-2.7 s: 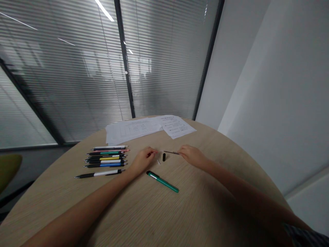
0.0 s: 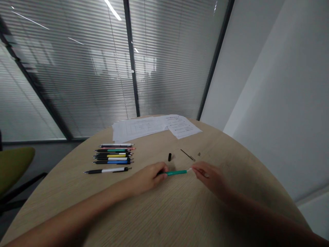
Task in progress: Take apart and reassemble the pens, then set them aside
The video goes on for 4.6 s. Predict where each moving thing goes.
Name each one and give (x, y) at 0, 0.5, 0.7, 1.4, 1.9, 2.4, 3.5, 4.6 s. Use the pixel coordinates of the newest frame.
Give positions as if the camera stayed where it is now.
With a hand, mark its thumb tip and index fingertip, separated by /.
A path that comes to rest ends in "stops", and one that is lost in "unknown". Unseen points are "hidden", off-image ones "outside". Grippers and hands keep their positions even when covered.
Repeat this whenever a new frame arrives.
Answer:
green pen barrel: (171, 174) (171, 177) (171, 178) (171, 179) (166, 169) (164, 169) stops
thin ink refill: (187, 154) (187, 154) (187, 154) (187, 154) (187, 154) (186, 157) (192, 172) (190, 174)
left hand: (166, 176)/(167, 178) (165, 180)/(166, 180) (166, 181)/(167, 181) (166, 182)/(169, 180) (163, 173)/(167, 171) (162, 174)/(164, 171) (157, 168)/(158, 166) (159, 170)/(161, 169)
right hand: (194, 171)/(191, 172) (197, 170)/(193, 171) (195, 170)/(191, 172) (192, 177)/(186, 178) (198, 163)/(194, 160) (196, 166)/(193, 167) (204, 175)/(202, 178) (201, 175)/(200, 179)

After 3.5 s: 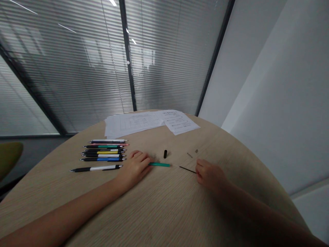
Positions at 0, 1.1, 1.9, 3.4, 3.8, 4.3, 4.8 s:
green pen barrel: (157, 165) (158, 166) (160, 164) (160, 167) (160, 169) stops
thin ink refill: (189, 169) (186, 172) (171, 153) (176, 166) (176, 167) (177, 169) hidden
small metal spring: (190, 155) (190, 155) (190, 155) (185, 165) (182, 167) stops
left hand: (151, 165)/(153, 164) (153, 167)/(155, 166) (156, 171)/(161, 169) (155, 169)/(155, 168) (156, 171)/(156, 169) stops
right hand: (200, 172)/(198, 175) (198, 173)/(196, 176) (197, 159)/(193, 155) (192, 167)/(189, 168) (190, 169)/(187, 170) stops

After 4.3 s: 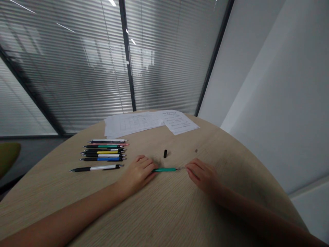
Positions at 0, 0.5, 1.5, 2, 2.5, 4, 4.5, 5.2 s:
green pen barrel: (161, 169) (161, 169) (155, 155) (152, 155) (154, 158) (157, 164) (157, 165) (159, 167)
black rubber grip sleeve: (166, 154) (166, 154) (166, 154) (171, 145) (175, 142) (166, 158) (164, 162) (167, 165)
left hand: (156, 171)/(157, 170) (156, 171)/(157, 170) (152, 162)/(153, 161) (150, 159)/(151, 159) (152, 162)/(153, 161) (154, 168)/(154, 167) (155, 169)/(155, 169) (156, 169)/(157, 168)
right hand: (189, 169)/(186, 170) (189, 170)/(187, 171) (183, 162)/(178, 155) (171, 146)/(170, 141) (177, 141)/(180, 138) (167, 160)/(168, 152) (165, 163)/(164, 155) (195, 152)/(193, 153)

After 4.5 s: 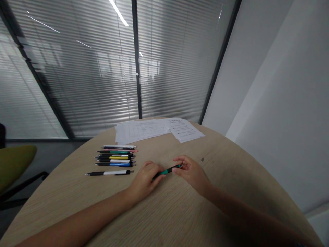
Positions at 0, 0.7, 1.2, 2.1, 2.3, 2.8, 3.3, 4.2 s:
green pen barrel: (167, 172) (168, 174) (170, 174) (171, 178) stops
black rubber grip sleeve: (173, 169) (176, 172) (176, 173) (178, 178) stops
metal pen tip cone: (203, 159) (203, 159) (192, 171) (188, 177) stops
left hand: (164, 176)/(164, 176) (165, 176)/(166, 175) (166, 176)/(166, 175) (167, 180)/(169, 179) stops
right hand: (174, 170)/(173, 162) (202, 160)/(200, 161) (192, 175)/(192, 173) (191, 178)/(189, 178) (192, 177)/(190, 177) (191, 178)/(190, 177) (191, 178)/(191, 175) (189, 180)/(189, 178)

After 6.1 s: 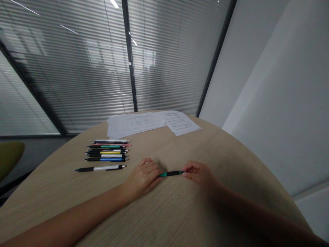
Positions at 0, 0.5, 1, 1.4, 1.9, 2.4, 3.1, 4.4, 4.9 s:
green pen barrel: (167, 174) (167, 176) (167, 174) (167, 176) (167, 177) (168, 177) (168, 179) (188, 177) (214, 166)
black rubber grip sleeve: (173, 174) (174, 175) (174, 172) (175, 176) (175, 177) (175, 177) (176, 179) (197, 191) (212, 182)
metal pen tip cone: (183, 172) (183, 174) (183, 171) (184, 176) (184, 177) (184, 177) hidden (204, 202) (210, 190)
left hand: (162, 177)/(162, 176) (162, 177)/(164, 177) (162, 176)/(163, 175) (163, 178)/(164, 177) (163, 179)/(164, 178) (163, 179)/(164, 178) (162, 180)/(165, 179) (162, 179)/(164, 166) (162, 183)/(164, 162)
right hand: (183, 175)/(182, 173) (182, 173)/(184, 179) (183, 174)/(181, 171) (185, 174)/(186, 180) (183, 176)/(183, 180) (183, 178)/(183, 180) (184, 178)/(185, 184) (185, 180)/(183, 179) (215, 156)/(207, 152)

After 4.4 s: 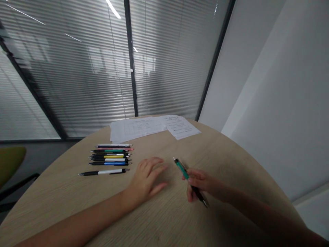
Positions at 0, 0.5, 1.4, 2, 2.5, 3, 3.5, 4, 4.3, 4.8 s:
green pen barrel: (189, 180) (214, 169) (225, 173) (226, 172) (227, 172) (227, 172) (227, 173) (221, 171) (218, 163) (230, 148)
black rubber grip sleeve: (198, 193) (212, 185) (220, 185) (221, 184) (222, 183) (223, 185) (224, 185) (225, 185) (224, 175) (234, 154)
metal pen tip cone: (205, 204) (211, 192) (218, 195) (219, 194) (219, 192) (220, 194) (222, 195) (229, 196) (228, 184) (237, 159)
right hand: (186, 182)/(185, 182) (214, 159)/(206, 156) (230, 147)/(234, 164) (231, 147)/(236, 163) (232, 146)/(236, 163) (230, 150)/(237, 163) (230, 148)/(234, 162) (217, 158)/(215, 155) (212, 157)/(208, 153) (228, 145)/(227, 142)

